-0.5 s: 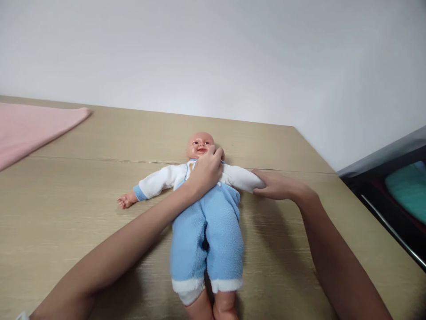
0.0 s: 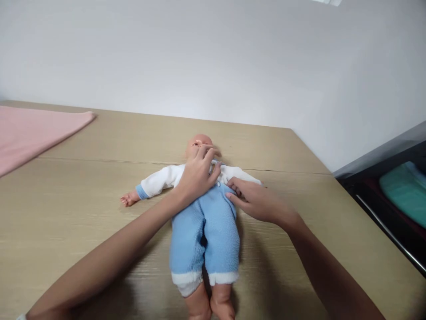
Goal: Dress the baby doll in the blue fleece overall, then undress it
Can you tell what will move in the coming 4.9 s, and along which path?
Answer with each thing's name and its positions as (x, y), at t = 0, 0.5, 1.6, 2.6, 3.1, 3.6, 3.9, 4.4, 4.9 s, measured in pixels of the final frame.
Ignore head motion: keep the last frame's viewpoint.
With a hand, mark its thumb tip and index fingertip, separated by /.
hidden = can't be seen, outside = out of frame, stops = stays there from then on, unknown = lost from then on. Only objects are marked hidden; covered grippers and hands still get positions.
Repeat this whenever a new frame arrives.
baby doll in blue fleece overall: (205, 197) (205, 200) (205, 200) (205, 200) (204, 200) (204, 202) (203, 202) (200, 201) (193, 197)
left hand: (220, 163)/(222, 157) (175, 188)/(175, 188) (207, 315)/(178, 262) (166, 309)/(168, 267) (232, 183)/(230, 170) (240, 193)/(239, 168) (233, 173)/(227, 166) (202, 153)/(202, 150) (175, 144)/(186, 140)
right hand: (227, 192)/(232, 194) (231, 184)/(229, 180) (223, 309)/(239, 253) (262, 295)/(265, 253) (251, 197)/(255, 176) (246, 191)/(250, 173) (244, 176)/(246, 164) (219, 180)/(222, 180) (214, 181)/(213, 176)

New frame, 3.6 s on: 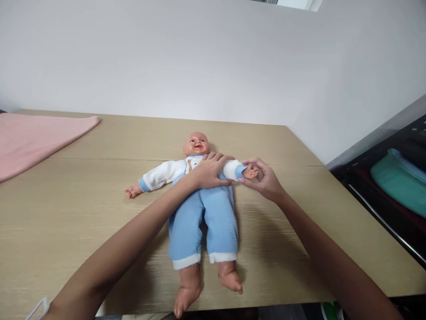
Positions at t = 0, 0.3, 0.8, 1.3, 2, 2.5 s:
baby doll in blue fleece overall: (202, 194) (200, 194) (198, 192) (191, 189) (184, 187) (181, 186)
left hand: (234, 183)/(233, 161) (226, 164)/(221, 159) (197, 146)/(197, 145) (172, 138)/(183, 136) (162, 138)/(176, 138) unknown
right hand: (239, 179)/(242, 164) (235, 164)/(237, 155) (213, 169)/(216, 171) (208, 171)/(208, 168) (196, 170)/(192, 174) (193, 180)/(192, 178)

